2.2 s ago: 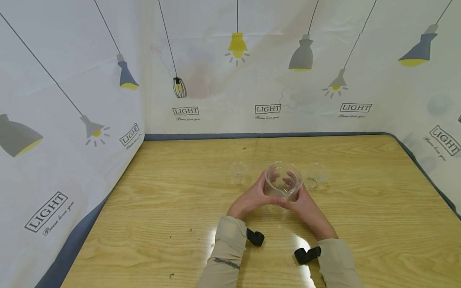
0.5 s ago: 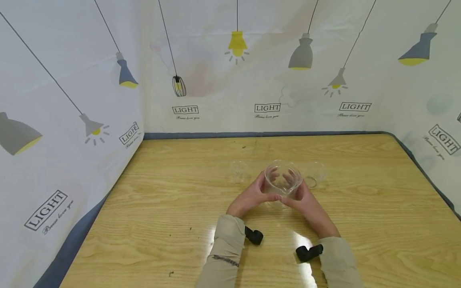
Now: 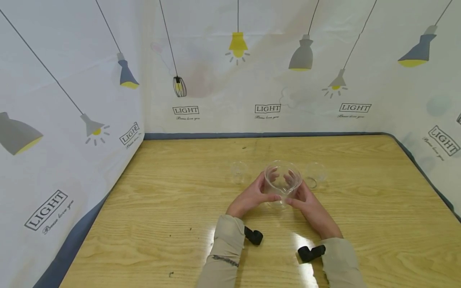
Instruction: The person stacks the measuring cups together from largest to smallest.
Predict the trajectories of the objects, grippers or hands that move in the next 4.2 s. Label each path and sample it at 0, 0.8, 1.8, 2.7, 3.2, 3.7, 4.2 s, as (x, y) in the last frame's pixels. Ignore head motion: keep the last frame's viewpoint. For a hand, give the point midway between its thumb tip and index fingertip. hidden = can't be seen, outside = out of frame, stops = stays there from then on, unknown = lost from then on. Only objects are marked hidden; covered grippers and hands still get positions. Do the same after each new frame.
right hand: (285, 182) (286, 183) (295, 176) (313, 172) (326, 172) (335, 174) (332, 174)

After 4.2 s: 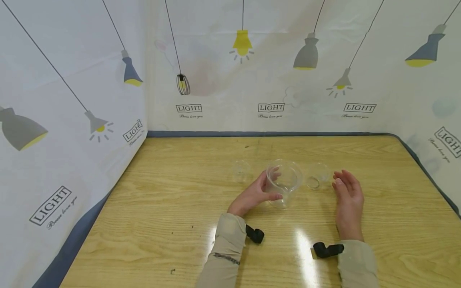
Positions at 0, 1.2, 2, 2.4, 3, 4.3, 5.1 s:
right hand: (335, 174) (321, 172) stops

